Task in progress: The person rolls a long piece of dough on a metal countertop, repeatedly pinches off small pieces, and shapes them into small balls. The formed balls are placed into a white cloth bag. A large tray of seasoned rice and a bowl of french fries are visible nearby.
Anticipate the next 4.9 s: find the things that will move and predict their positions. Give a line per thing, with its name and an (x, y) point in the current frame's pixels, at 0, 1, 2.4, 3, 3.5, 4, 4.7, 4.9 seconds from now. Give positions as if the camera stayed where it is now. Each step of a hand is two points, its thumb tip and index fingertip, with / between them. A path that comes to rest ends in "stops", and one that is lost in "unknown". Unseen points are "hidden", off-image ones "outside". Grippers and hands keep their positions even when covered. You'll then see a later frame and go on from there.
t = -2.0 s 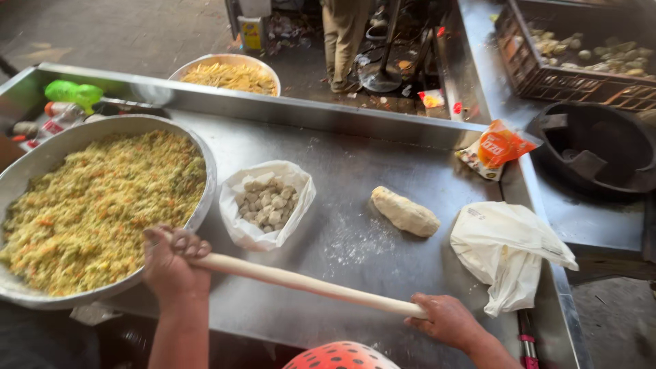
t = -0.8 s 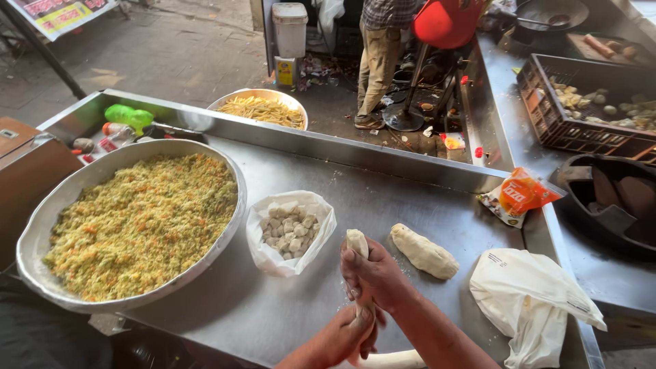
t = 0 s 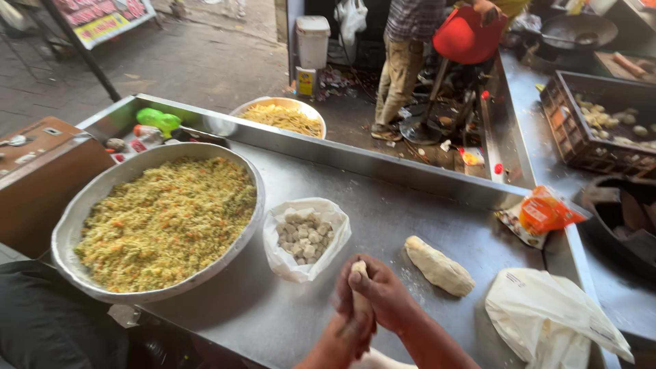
long rope of dough: (361, 307) (378, 303) (402, 299) (430, 305) (441, 312) (436, 328) (412, 366) (374, 365)
left hand: (362, 310)/(370, 323) (380, 338)/(379, 346) (389, 349)/(385, 353) (370, 363)/(367, 358) (354, 358)/(349, 356) (332, 359)/(331, 351) (327, 322)/(340, 324) (313, 308)/(330, 307)
right hand: (355, 273)/(346, 280) (397, 267)/(378, 247) (445, 268)/(405, 264) (518, 251)/(482, 257) (528, 280)/(488, 272) (482, 302)/(464, 284) (350, 354)/(350, 310) (351, 291)/(335, 289)

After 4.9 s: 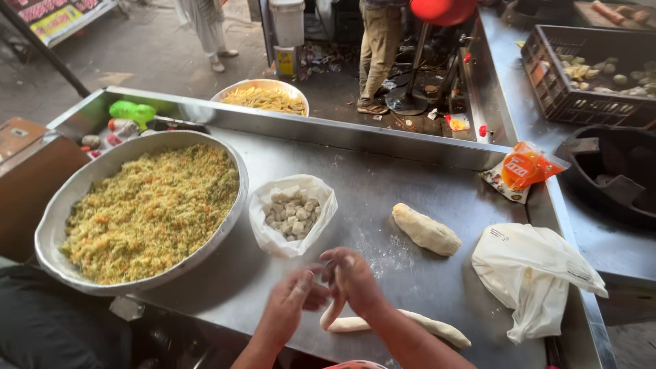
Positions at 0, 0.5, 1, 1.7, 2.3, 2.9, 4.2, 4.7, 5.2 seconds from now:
long rope of dough: (364, 323) (361, 323) (379, 319) (359, 320) (376, 314) (360, 318) (362, 314) (346, 294) (370, 310)
left hand: (302, 275)/(319, 274) (320, 259)/(330, 228) (283, 245)/(313, 234) (342, 287)/(351, 297) (347, 293)/(351, 301) (321, 269)/(344, 274) (354, 282)/(364, 291) (333, 267)/(341, 253) (358, 279)/(369, 292)
right hand: (338, 257)/(323, 257) (356, 234)/(345, 214) (301, 314)/(313, 260) (343, 302)/(335, 282) (366, 256)/(365, 258) (369, 265)/(363, 260) (358, 281)/(359, 276) (355, 294)/(348, 274) (362, 289)/(363, 280)

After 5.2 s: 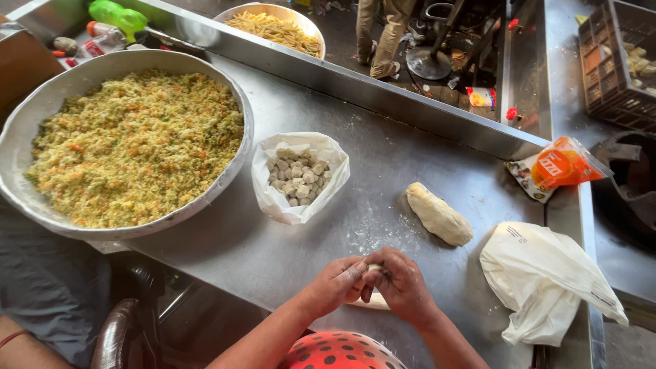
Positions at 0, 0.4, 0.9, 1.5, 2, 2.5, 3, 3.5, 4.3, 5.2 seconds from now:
long rope of dough: (373, 300) (378, 304) (364, 310) (378, 301) (391, 307) (366, 299) (382, 303) (376, 298) (379, 300) (357, 307)
left hand: (364, 266)/(373, 279) (348, 281)/(351, 295) (335, 278)/(341, 291) (359, 263)/(372, 267) (378, 283)/(378, 295) (355, 257)/(368, 248) (373, 266)/(379, 283) (348, 248)/(361, 235) (372, 265)/(377, 278) (332, 264)/(345, 261)
right hand: (367, 278)/(370, 268) (392, 223)/(377, 229) (344, 136)/(318, 149) (363, 275)/(357, 257) (394, 249)/(389, 248) (364, 285)/(360, 264) (378, 272)/(379, 268) (379, 279)/(373, 256) (380, 262)/(375, 260) (325, 202)/(319, 204)

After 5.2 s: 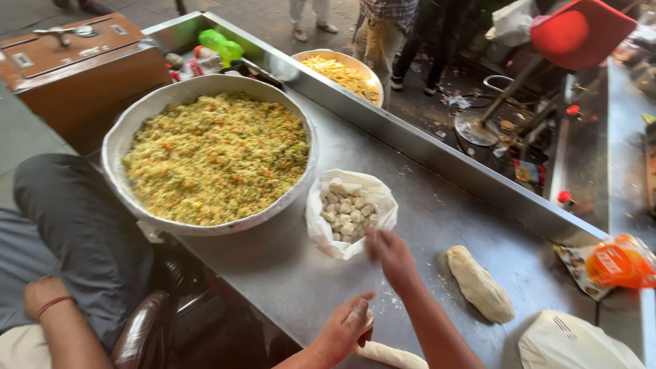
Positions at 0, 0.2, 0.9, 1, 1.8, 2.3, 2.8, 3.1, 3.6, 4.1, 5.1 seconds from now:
long rope of dough: (379, 352) (376, 352) (409, 358) (415, 354) (391, 356) (409, 361) (395, 360) (392, 359) (385, 351) (366, 343) (411, 364)
left hand: (364, 300)/(376, 300) (365, 295)/(376, 284) (404, 313)/(405, 330) (401, 320)/(399, 335) (388, 311)/(394, 325) (400, 325)/(396, 328) (399, 311)/(403, 323) (397, 306)/(398, 325) (373, 311)/(373, 325) (353, 290)/(363, 292) (404, 323)/(398, 334)
right hand: (369, 237)/(362, 238) (370, 343)/(366, 317) (416, 309)/(411, 310) (428, 300)/(420, 305) (385, 327)/(383, 301) (428, 307)/(429, 292) (393, 328)/(402, 304) (397, 317)/(403, 307) (402, 233)/(388, 242) (374, 244)/(368, 240) (423, 291)/(413, 293)

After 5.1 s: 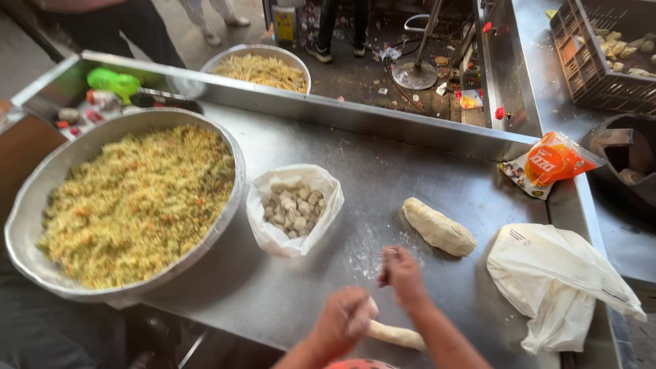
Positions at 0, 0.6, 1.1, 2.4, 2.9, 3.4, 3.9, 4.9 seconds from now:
long rope of dough: (384, 332) (372, 333) (373, 330) (338, 313) (316, 313) (333, 296) (346, 302) (358, 298)
left hand: (365, 297)/(366, 308) (367, 295)/(378, 303) (369, 303)/(370, 312) (317, 297)/(322, 309) (293, 282)/(309, 287) (333, 280)/(346, 291) (337, 291)/(342, 301) (355, 289)/(358, 300)
right hand: (382, 255)/(374, 260) (366, 308)/(363, 284) (383, 267)/(378, 270) (334, 241)/(335, 241) (325, 174)/(311, 185) (334, 296)/(334, 275) (362, 246)/(361, 250) (374, 241)/(370, 241)

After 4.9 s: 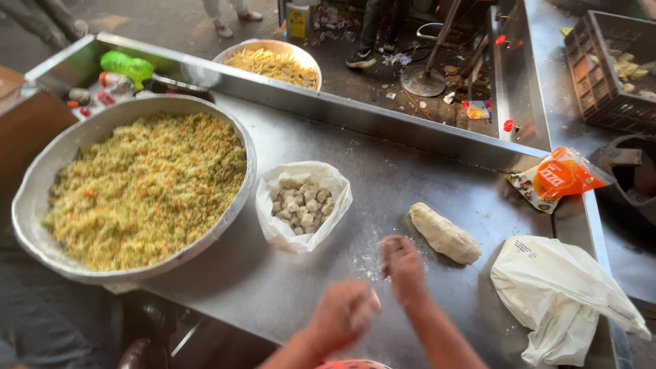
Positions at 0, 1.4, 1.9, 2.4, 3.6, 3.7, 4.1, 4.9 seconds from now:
long rope of dough: (371, 299) (342, 298) (351, 294) (360, 291) (371, 300) (320, 292) (347, 296) (306, 303)
left hand: (370, 290)/(371, 301) (334, 288)/(343, 307) (326, 282)/(339, 264) (356, 277)/(365, 293) (368, 289)/(367, 302) (363, 291)/(365, 301) (348, 272)/(357, 266) (344, 297)/(343, 311)
right hand: (387, 244)/(383, 244) (345, 187)/(326, 195) (339, 316)/(335, 293) (366, 267)/(368, 267) (392, 242)/(390, 246) (403, 240)/(399, 240) (353, 299)/(352, 271) (368, 232)/(362, 232)

